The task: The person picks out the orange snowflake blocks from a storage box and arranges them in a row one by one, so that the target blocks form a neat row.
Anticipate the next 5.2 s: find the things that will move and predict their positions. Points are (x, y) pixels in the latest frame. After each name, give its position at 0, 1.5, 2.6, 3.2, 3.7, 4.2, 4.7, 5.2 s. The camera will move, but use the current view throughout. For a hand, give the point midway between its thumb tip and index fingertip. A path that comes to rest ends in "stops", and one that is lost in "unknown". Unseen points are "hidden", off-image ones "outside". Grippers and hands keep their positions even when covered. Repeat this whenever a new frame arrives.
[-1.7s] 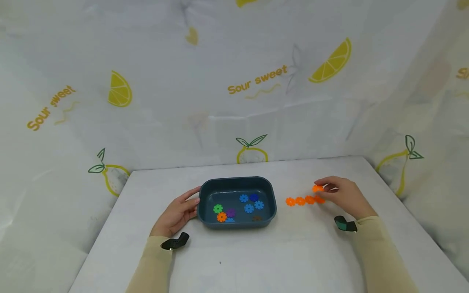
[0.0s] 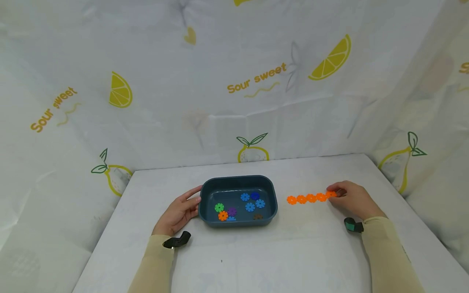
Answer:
orange snowflake block: (223, 216) (223, 216) (223, 216) (218, 215) (217, 210) (235, 191) (277, 182) (320, 185)
right hand: (335, 196) (236, 193) (220, 214) (217, 215) (217, 211) (238, 192) (283, 182) (328, 186)

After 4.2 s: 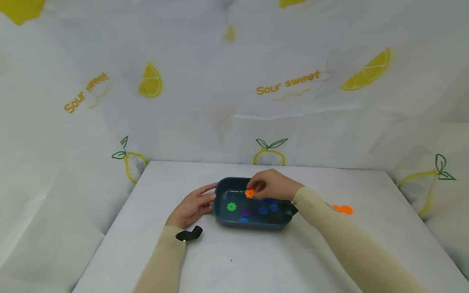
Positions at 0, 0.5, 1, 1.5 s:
orange snowflake block: (250, 194) (295, 189) (341, 197) (359, 203)
right hand: (255, 195) (303, 190) (349, 199) (366, 206)

